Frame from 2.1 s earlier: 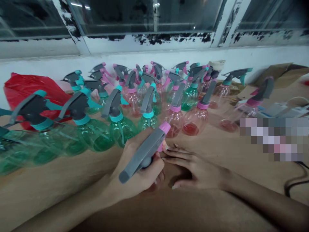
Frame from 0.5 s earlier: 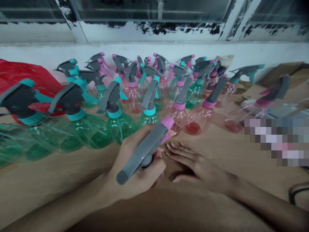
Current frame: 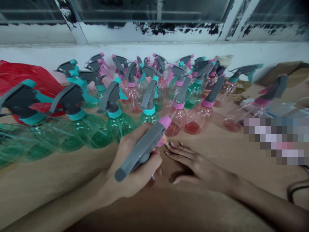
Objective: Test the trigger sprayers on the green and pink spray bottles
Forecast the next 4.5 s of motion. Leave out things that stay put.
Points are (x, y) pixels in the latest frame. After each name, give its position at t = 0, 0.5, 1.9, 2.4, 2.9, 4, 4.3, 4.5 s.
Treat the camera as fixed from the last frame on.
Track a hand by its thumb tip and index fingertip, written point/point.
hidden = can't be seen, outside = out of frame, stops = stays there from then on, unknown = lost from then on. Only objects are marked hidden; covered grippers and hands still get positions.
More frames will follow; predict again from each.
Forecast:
left hand: (154, 150)/(161, 148) (153, 150)/(160, 152) (151, 152)/(152, 155) (154, 148)/(161, 141) (153, 149)/(159, 138) (153, 148)/(154, 150) (154, 148)/(155, 144) (155, 148)/(158, 140)

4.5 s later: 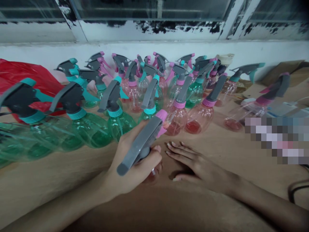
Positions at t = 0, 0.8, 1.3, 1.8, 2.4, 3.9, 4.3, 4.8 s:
pink spray bottle with grey trigger head: (148, 154) (148, 155) (149, 156) (148, 154) (200, 152) (227, 103) (227, 106) (227, 106)
pink spray bottle with grey trigger head: (254, 108) (254, 108) (254, 108) (254, 108) (254, 108) (254, 108) (254, 108) outside
left hand: (156, 147)/(159, 139) (156, 149)/(159, 145) (156, 146)/(151, 153) (156, 145)/(159, 141) (219, 142)/(217, 126) (195, 149)/(202, 142) (194, 148)/(199, 141) (200, 148)/(204, 143)

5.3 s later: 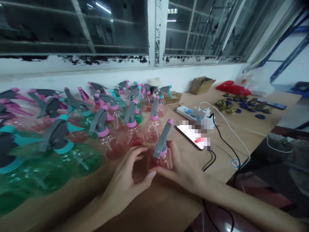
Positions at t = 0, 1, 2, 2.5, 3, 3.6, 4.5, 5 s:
pink spray bottle with grey trigger head: (161, 157) (41, 228) outside outside outside outside outside outside
left hand: (150, 170)/(147, 151) (29, 222)/(53, 192) (29, 224)/(52, 196) (40, 220)/(58, 188) (37, 221)/(55, 192) (30, 220)/(31, 219) (39, 218)/(40, 216) (38, 218)/(46, 204)
right hand: (154, 168)/(161, 149) outside/(66, 206) (98, 216)/(90, 198) (97, 216)/(89, 199) (97, 217)/(89, 199) (98, 216)/(90, 199) (98, 216)/(91, 197) (100, 214)/(90, 198)

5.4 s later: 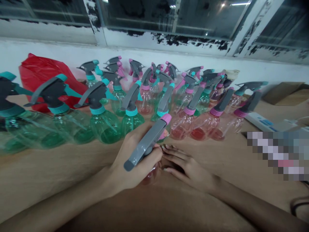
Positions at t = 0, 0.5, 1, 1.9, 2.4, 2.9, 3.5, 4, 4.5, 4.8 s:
left hand: (156, 147)/(165, 138) (158, 147)/(165, 141) (156, 149)/(160, 145) (157, 146)/(165, 140) (156, 147)/(163, 144) (156, 147)/(162, 146) (155, 146)/(161, 143) (156, 145)/(161, 145) (156, 145)/(162, 142) (157, 145)/(169, 137)

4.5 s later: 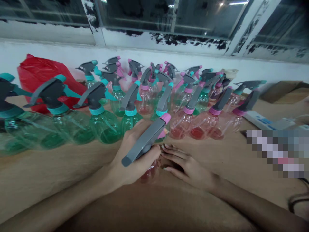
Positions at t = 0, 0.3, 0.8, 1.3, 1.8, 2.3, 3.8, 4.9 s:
pink spray bottle with grey trigger head: (148, 155) (148, 155) (152, 153) (217, 154) (264, 150) (255, 123) stops
left hand: (155, 145)/(161, 141) (156, 145)/(168, 136) (159, 142)/(165, 138) (248, 151)/(239, 135) (242, 169)/(243, 145) (205, 158)/(203, 159) (122, 169)/(136, 219) (18, 169)/(23, 173)
right hand: (167, 170)/(160, 155) (167, 171)/(159, 154) (166, 179)/(161, 149) (201, 179)/(204, 149) (256, 163)/(258, 143) (254, 130)/(258, 117) (103, 230)/(95, 221) (68, 211)/(76, 168)

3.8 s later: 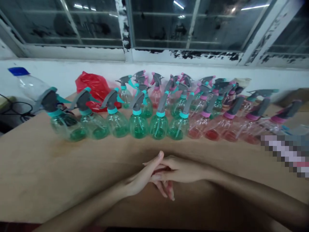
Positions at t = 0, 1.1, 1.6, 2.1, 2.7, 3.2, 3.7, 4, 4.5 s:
green spray bottle with grey trigger head: (63, 121) (63, 121) (55, 125) (87, 142) (133, 166) (166, 157) (167, 146) (164, 140) (165, 140)
left hand: (161, 150)/(172, 185) (95, 145)/(95, 149) (67, 122)/(61, 115) unknown
right hand: (155, 183)/(145, 182) (127, 174)/(125, 149) (98, 187)/(99, 168) (106, 185)/(107, 169) (136, 190)/(136, 147) (162, 185)/(159, 144) (176, 181)/(168, 146) (178, 178)/(168, 151) (174, 168)/(168, 151)

